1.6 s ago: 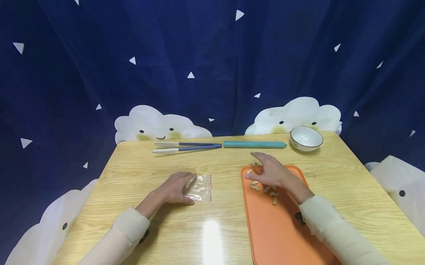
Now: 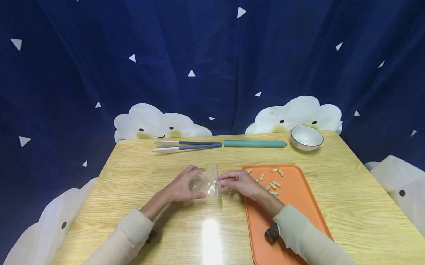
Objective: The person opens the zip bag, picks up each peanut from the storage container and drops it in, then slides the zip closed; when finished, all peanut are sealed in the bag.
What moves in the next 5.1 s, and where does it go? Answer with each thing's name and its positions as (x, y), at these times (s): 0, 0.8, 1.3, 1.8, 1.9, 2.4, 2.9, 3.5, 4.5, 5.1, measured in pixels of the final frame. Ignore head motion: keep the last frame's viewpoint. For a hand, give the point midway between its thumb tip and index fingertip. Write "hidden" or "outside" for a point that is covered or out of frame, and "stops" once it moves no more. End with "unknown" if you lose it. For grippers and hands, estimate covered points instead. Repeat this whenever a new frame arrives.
clear plastic zip bag: (204, 183) (205, 187) (206, 192) (206, 193) (206, 193) (208, 194) (212, 193) (212, 189) (211, 188) (209, 188)
left hand: (208, 182) (209, 174) (221, 180) (219, 183) (219, 183) (217, 182) (217, 182) (220, 191) (223, 181) (220, 180)
right hand: (220, 180) (222, 181) (222, 182) (223, 183) (223, 183) (227, 181) (225, 181) (228, 185) (230, 182) (254, 166)

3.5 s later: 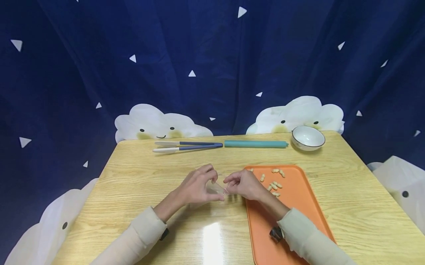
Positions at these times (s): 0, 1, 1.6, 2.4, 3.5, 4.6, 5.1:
peanut in shell: (251, 170) (251, 170) (251, 170) (250, 172) (233, 171) hidden hidden
left hand: (221, 191) (224, 182) (220, 181) stops
right hand: (228, 186) (230, 183) (255, 166) (253, 172) (236, 170) (229, 176) (251, 171)

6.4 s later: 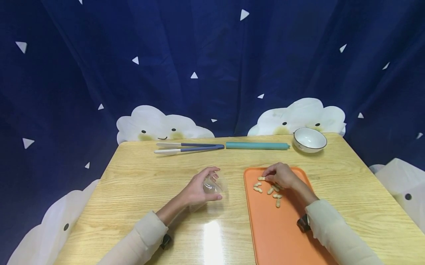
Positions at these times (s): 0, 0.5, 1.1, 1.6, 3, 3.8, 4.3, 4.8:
peanut in shell: (262, 178) (258, 174) (238, 174) (222, 179) hidden hidden hidden hidden
peanut in shell: (258, 184) (258, 184) (258, 184) hidden (257, 184) (255, 181) (245, 175) (226, 177)
right hand: (265, 177) (261, 172) (242, 173) (227, 178) (260, 180) (258, 179) (246, 175) (230, 177)

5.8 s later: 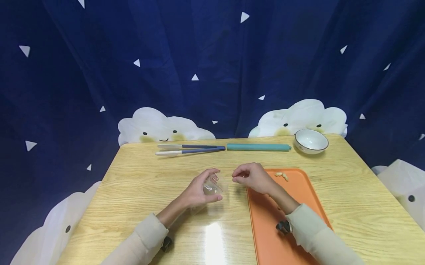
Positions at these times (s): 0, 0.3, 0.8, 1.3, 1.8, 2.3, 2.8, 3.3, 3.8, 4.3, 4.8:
peanut in shell: (259, 191) (259, 191) (259, 191) (258, 190) (253, 185) (240, 175) (221, 179) hidden hidden hidden hidden
right hand: (234, 179) (246, 180) (258, 187) (260, 190) (256, 184) (242, 175) (225, 179) (224, 180) (246, 175) (268, 170) (277, 172)

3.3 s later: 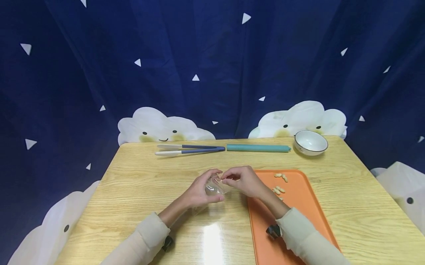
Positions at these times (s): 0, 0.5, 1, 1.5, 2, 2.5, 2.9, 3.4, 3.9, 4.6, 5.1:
peanut in shell: (278, 175) (278, 175) (278, 175) (278, 175) (277, 175) (268, 171) (252, 172) (229, 176) (219, 178) hidden hidden
right hand: (224, 180) (246, 176) (268, 171) (277, 173) (277, 174) (269, 171) (252, 172) (230, 175) (223, 179) (250, 172) (277, 172)

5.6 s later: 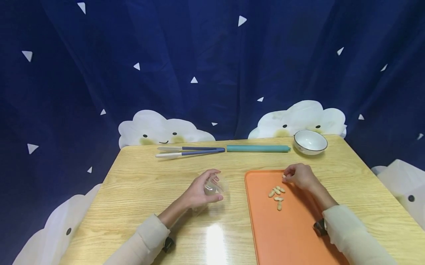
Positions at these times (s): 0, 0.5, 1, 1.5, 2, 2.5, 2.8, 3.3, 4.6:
peanut in shell: (284, 178) (284, 176) (272, 169) (247, 172) (226, 178) hidden hidden hidden hidden
right hand: (285, 178) (286, 177) (273, 169) (248, 172) (229, 178) (226, 180) (235, 178) (257, 177) (283, 190)

